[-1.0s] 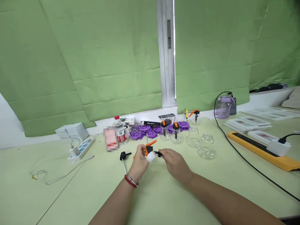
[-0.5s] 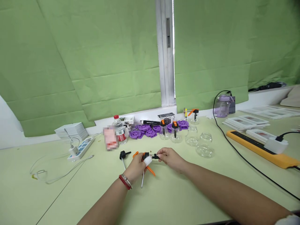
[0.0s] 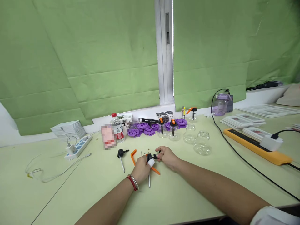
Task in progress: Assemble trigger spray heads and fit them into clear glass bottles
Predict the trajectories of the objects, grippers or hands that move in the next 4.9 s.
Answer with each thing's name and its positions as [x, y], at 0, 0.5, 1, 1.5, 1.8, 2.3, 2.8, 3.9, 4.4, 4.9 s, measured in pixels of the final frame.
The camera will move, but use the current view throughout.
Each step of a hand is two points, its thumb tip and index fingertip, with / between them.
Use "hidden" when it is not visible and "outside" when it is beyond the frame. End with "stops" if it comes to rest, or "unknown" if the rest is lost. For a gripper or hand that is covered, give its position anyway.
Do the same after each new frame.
orange trigger lever: [155, 170] [154, 169] [152, 168] [150, 168] stops
left hand: [153, 160]/[152, 163] [153, 158]/[151, 163] [150, 159]/[148, 163] stops

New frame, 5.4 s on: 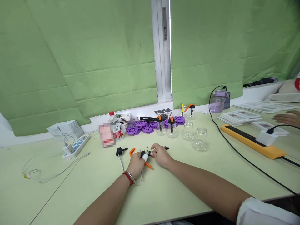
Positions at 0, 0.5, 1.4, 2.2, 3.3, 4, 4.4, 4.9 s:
black spray head with dip tube: [143, 154] [143, 154] [135, 151] [141, 154] [143, 154] [145, 150] [145, 149] [144, 152]
orange trigger lever: [148, 165] [149, 165] [141, 161] [146, 166] [147, 168] [143, 159] [143, 158] [143, 165]
small black plastic plunger: [150, 153] [150, 153] [160, 142] [165, 141] hidden hidden hidden hidden
left hand: [145, 159]/[145, 161] [145, 158]/[145, 160] [140, 150]/[139, 155] [145, 155]/[143, 160] [148, 157]/[147, 157] [143, 153]/[146, 149] [142, 151]/[145, 149] [145, 157]/[148, 155]
right hand: [151, 154]/[150, 151] [152, 154]/[151, 151] [160, 142]/[160, 142] [166, 142]/[164, 143] [154, 155]/[152, 152] [148, 151]/[151, 152] [147, 152]/[151, 152] [147, 155]/[150, 155]

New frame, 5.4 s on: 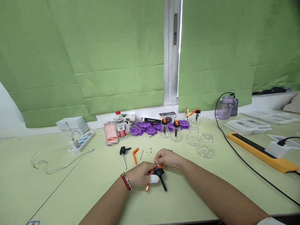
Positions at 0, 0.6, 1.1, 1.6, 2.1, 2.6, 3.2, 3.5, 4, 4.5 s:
black spray head with dip tube: [159, 172] [128, 141] [145, 143] [152, 140] [145, 145] [101, 151] [111, 151] [111, 152] hidden hidden
orange trigger lever: [149, 184] [128, 154] [134, 151] [134, 160] [133, 158] stops
left hand: [160, 182]/[160, 180] [130, 144]/[130, 146] [139, 150]/[139, 152] [132, 152]/[133, 156] [140, 151]/[139, 142] [107, 151]/[103, 152] [114, 151]/[112, 154] [112, 150]/[111, 151] [113, 156]/[123, 146] [117, 156]/[125, 153]
right hand: [152, 161]/[157, 162] [144, 159]/[144, 162] [148, 142]/[148, 143] [154, 139]/[154, 140] [148, 145]/[147, 145] [167, 133]/[166, 133] [171, 146]/[170, 147] [169, 149]/[168, 148] [166, 152]/[163, 152] [161, 153]/[158, 153]

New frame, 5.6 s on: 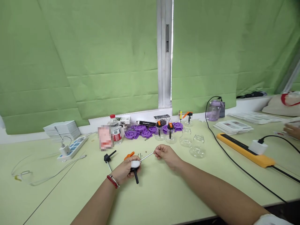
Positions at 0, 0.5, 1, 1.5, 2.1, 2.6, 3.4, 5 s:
black spray head with dip tube: [108, 158] [108, 158] [108, 158] [108, 158] [108, 158] [108, 158] [108, 158] [110, 152]
black spray head with dip tube: [135, 167] [139, 170] [139, 170] [139, 170] [139, 170] [138, 170] [128, 162] [115, 164]
left hand: [141, 164]/[140, 164] [144, 167]/[143, 168] [145, 166]/[143, 170] [144, 167]/[143, 170] [144, 167]/[143, 170] [143, 167]/[142, 170] [132, 157]/[132, 160] [111, 157]/[110, 154]
right hand: [154, 150]/[155, 153] [156, 157]/[158, 158] [156, 158]/[160, 163] [156, 156]/[159, 164] [156, 156]/[159, 164] [155, 155]/[159, 165] [156, 153]/[158, 166] [154, 156]/[151, 159]

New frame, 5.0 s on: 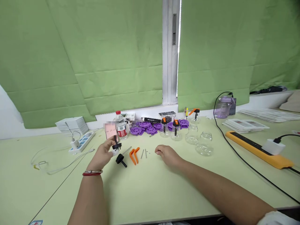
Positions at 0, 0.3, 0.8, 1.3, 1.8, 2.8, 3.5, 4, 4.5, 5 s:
black spray head with dip tube: [116, 146] [141, 160] [142, 164] stops
left hand: [117, 151]/[116, 148] [140, 157]/[143, 155] [145, 158]/[146, 167] [146, 156]/[146, 165] [144, 149]/[145, 162] [150, 164]/[150, 160] stops
right hand: [158, 152]/[156, 155] [162, 150]/[162, 152] [162, 153]/[164, 155] [162, 156]/[163, 157] [161, 156]/[164, 158] [162, 152]/[164, 158] [162, 148]/[164, 159] [162, 149]/[163, 157] [162, 149]/[164, 159] [161, 150]/[164, 160]

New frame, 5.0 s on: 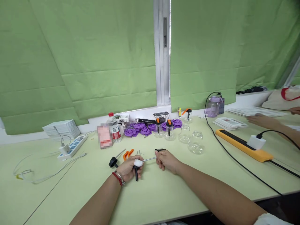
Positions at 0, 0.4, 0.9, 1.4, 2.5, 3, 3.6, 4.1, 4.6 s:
black spray head with dip tube: [136, 166] [138, 167] [138, 167] [134, 162] [103, 164] stops
small black plastic plunger: hidden hidden hidden hidden [152, 157] [139, 158] [138, 160] [137, 159] [141, 161]
left hand: [144, 164]/[143, 162] [145, 166]/[144, 163] [145, 166]/[144, 163] [139, 159]/[138, 158] [151, 164]/[152, 155] [145, 161]/[143, 162] [142, 164]/[141, 163] [141, 163]/[141, 163] [146, 165]/[145, 164]
right hand: [155, 151]/[158, 161] [155, 151]/[159, 162] [155, 154]/[159, 161] [159, 148]/[160, 155] [156, 161]/[155, 159] [162, 144]/[158, 144] [147, 138]/[146, 139] [147, 152]/[147, 153] [155, 158]/[151, 159]

